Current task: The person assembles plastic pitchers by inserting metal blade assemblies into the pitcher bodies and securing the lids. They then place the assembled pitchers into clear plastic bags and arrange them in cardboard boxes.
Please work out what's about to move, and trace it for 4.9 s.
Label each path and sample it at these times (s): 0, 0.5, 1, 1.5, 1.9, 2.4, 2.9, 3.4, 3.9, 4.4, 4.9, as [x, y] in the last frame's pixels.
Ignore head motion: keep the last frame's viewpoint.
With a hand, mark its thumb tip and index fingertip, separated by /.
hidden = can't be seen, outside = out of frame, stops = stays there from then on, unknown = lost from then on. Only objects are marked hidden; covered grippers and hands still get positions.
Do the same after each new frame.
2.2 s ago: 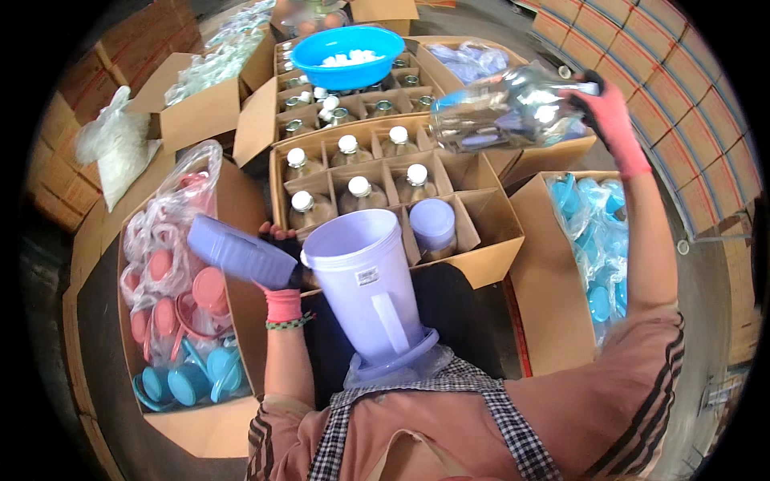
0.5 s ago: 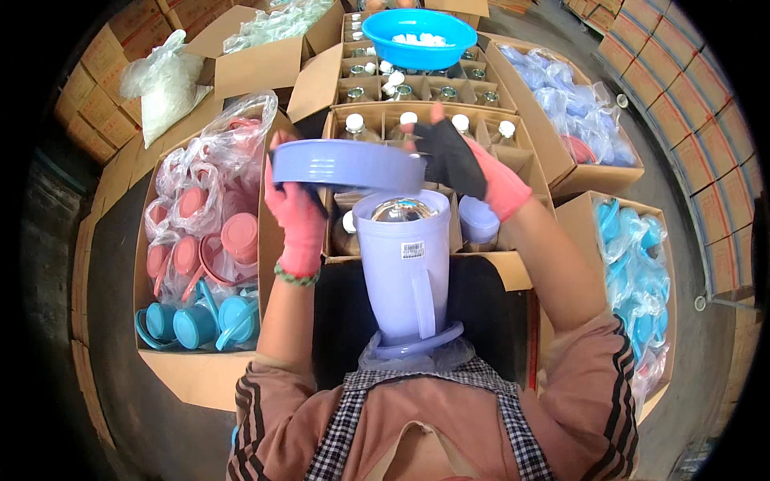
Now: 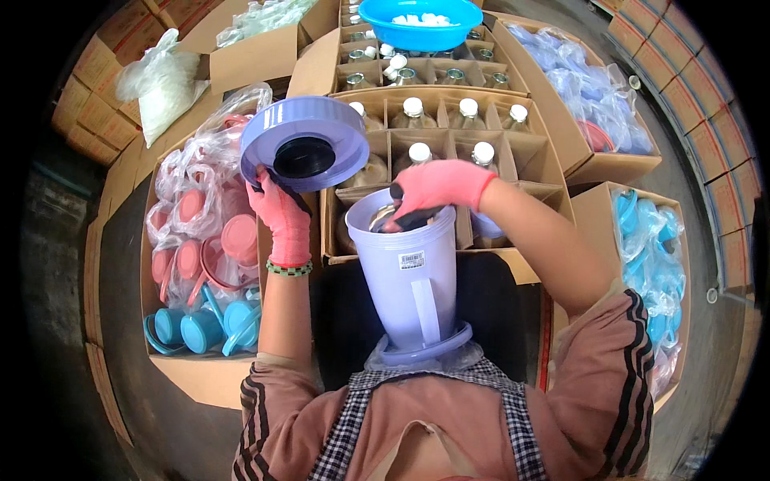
purple plastic pitcher body: [409, 279] [409, 279] [409, 279] [409, 279] [409, 279] [426, 281] [425, 289] [426, 290] [429, 293] [425, 289] [417, 288]
shiny silver flask liner: [395, 219] [413, 220] [413, 220] hidden hidden hidden hidden hidden hidden hidden hidden
round purple lid with black center: [304, 147] [387, 146] [365, 146] [372, 175] [409, 188] [409, 205] [411, 212] [413, 213] [415, 212] [412, 212] [407, 210]
left hand: [259, 165]/[257, 152] [325, 173]/[324, 124] [343, 211]/[311, 178] [373, 262]/[306, 207] [392, 217]/[377, 168] [343, 183]/[365, 181] [376, 260]/[367, 208] [388, 267]/[382, 216] [410, 264]/[400, 221] [385, 220]/[378, 198] [359, 193]/[358, 181]
right hand: [392, 231]/[415, 211] [442, 103]/[411, 119] [429, 184]/[440, 123] [409, 179]/[388, 200] [446, 135]/[420, 152] [450, 170]/[428, 168] [454, 248]/[455, 192] [456, 253]/[452, 204] [450, 254]/[452, 201] [472, 176]/[445, 171] [473, 189]/[462, 177]

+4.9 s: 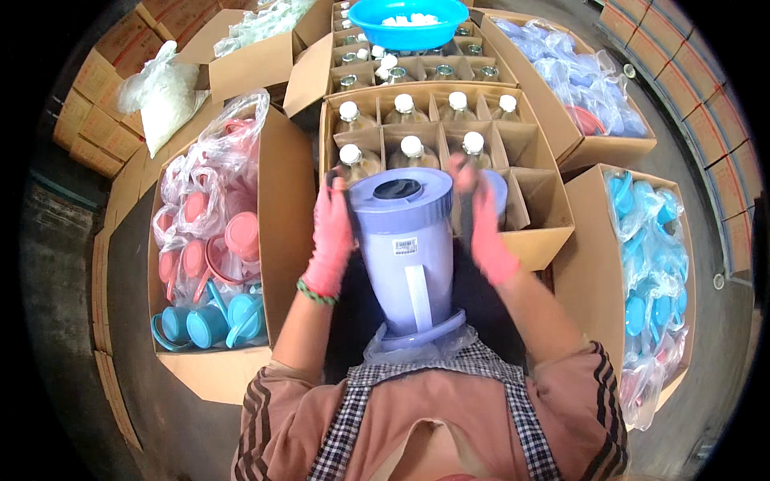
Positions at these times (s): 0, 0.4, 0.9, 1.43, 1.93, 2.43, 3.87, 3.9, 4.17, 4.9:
purple plastic pitcher body: [409, 271] [419, 280] [416, 284] [421, 291] [429, 292] [434, 277] [419, 271] stops
round purple lid with black center: [399, 198] [422, 216] [432, 226] [441, 227] [452, 225] [446, 207] [411, 199] [409, 202] [428, 192] [428, 192]
clear plastic bag: [420, 346] [420, 346] [420, 346] [420, 346] [420, 346] [420, 346] [224, 254] [228, 259] [330, 296] [421, 169]
left hand: [353, 184]/[352, 173] [360, 179]/[401, 185] [361, 189]/[403, 192] [368, 186]/[407, 189] [380, 181]/[417, 187] [364, 179]/[401, 182] [193, 309]/[171, 295] [198, 314]/[175, 300] [287, 368]/[256, 323] [182, 219]/[251, 143]
right hand: [462, 175]/[451, 164] [460, 195]/[456, 173] [413, 221]/[428, 222] [405, 217]/[428, 212] [422, 224]/[439, 216] [507, 263]/[501, 274] [430, 330]/[439, 331] [436, 329]/[447, 325] [413, 334]/[398, 273] [490, 305]/[488, 253]

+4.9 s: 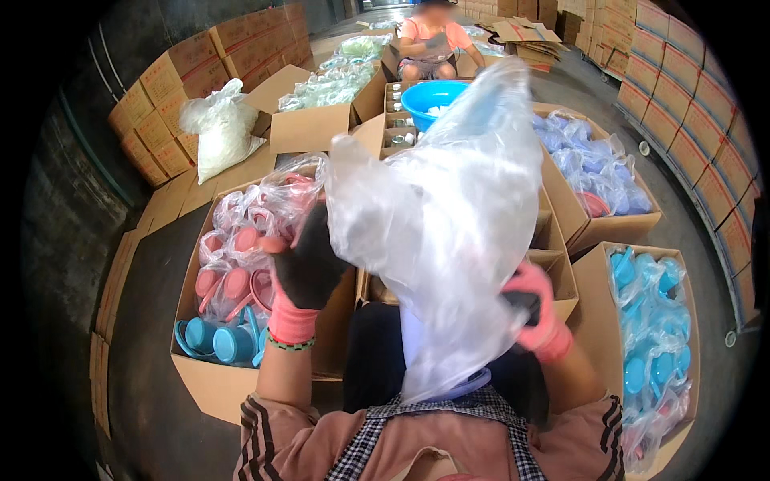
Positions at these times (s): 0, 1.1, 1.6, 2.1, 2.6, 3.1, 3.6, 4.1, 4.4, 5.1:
purple plastic pitcher body: [431, 337] [431, 337] [431, 337] [431, 337] [431, 337] [431, 337] [431, 337] [431, 337] [434, 322] [465, 287]
round purple lid with black center: [452, 253] [452, 253] [452, 253] [452, 253] [452, 253] [452, 253] [452, 253] [452, 253] [447, 258] [522, 228]
clear plastic bag: [451, 228] [436, 232] [443, 214] [439, 176] [471, 213] [461, 212] [453, 215] [440, 213] [437, 275] [493, 248]
left hand: [280, 232]/[334, 197] [381, 307]/[396, 300] [379, 240]/[384, 220] [390, 206]/[385, 200] [376, 229]/[379, 217] [376, 242]/[386, 237] [363, 265]/[369, 258] [371, 241]/[372, 237] [391, 381]/[404, 371] [419, 316]/[409, 278]
right hand: [491, 328]/[490, 289] [496, 237]/[461, 233] [423, 306]/[425, 269] [485, 235]/[483, 225] [491, 266]/[485, 261] [490, 276]/[489, 269] [494, 266]/[490, 263] [486, 273]/[486, 266] [484, 361]/[482, 350] [495, 341]/[502, 323]

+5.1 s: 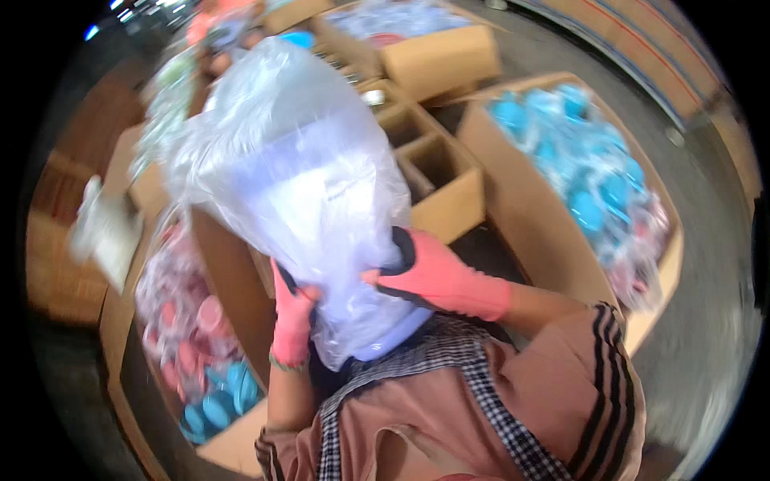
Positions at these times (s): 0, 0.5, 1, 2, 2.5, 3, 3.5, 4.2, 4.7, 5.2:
purple plastic pitcher body: [331, 234] [394, 233] [424, 218] [477, 255] [469, 228] [349, 304] [321, 315] [326, 311] [323, 248] [138, 247]
round purple lid with black center: [301, 156] [409, 155] hidden hidden hidden hidden hidden hidden hidden hidden
clear plastic bag: [301, 192] [385, 181] [458, 230] [504, 240] [506, 227] [362, 279] [325, 298] [343, 285] [334, 259] [153, 258]
purple cup cap: hidden hidden hidden [340, 169] [261, 267] [218, 328] [232, 350] [239, 348] [282, 139] [174, 196]
left hand: [309, 288]/[286, 257] [364, 323]/[332, 262] [253, 233]/[298, 221] [325, 180]/[319, 141] [264, 369]/[181, 305] [215, 381]/[171, 340] [225, 393]/[174, 351] [243, 398]/[169, 334] [208, 322]/[193, 322] [209, 352]/[193, 344]
right hand: [371, 280]/[376, 252] [436, 327]/[432, 298] [462, 222]/[474, 199] [509, 293]/[531, 256] [474, 247]/[489, 198] [378, 306]/[370, 256] [364, 333]/[342, 292] [358, 340]/[345, 313] [303, 206]/[316, 190] [111, 212]/[116, 200]

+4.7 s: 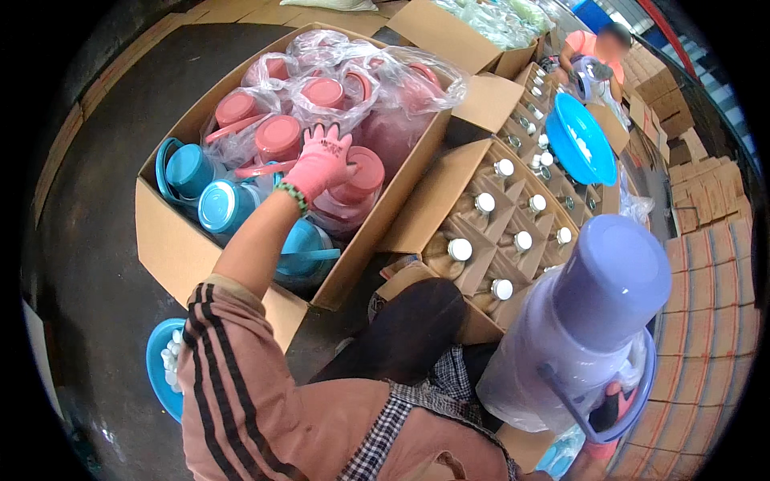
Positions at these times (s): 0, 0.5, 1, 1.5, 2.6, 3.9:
purple plastic pitcher body: [553, 355] [484, 77] [390, 107] [431, 126] [369, 130] [357, 113]
clear plastic bag: [547, 367] [472, 103] [377, 116] [413, 139] [369, 143] [341, 118]
purple cup cap: [614, 283] [560, 151] [465, 35] [584, 93] [361, 95] [377, 101]
left hand: [354, 166]/[342, 138] [307, 171]/[304, 140] [308, 170]/[303, 140] [334, 130]/[329, 126] [335, 145]/[339, 131] [336, 135]/[338, 120]
right hand: [601, 353]/[592, 337] [580, 77]/[569, 68] [406, 123]/[416, 126] [462, 191]/[480, 177] [392, 156]/[404, 140] [408, 67]/[405, 69]

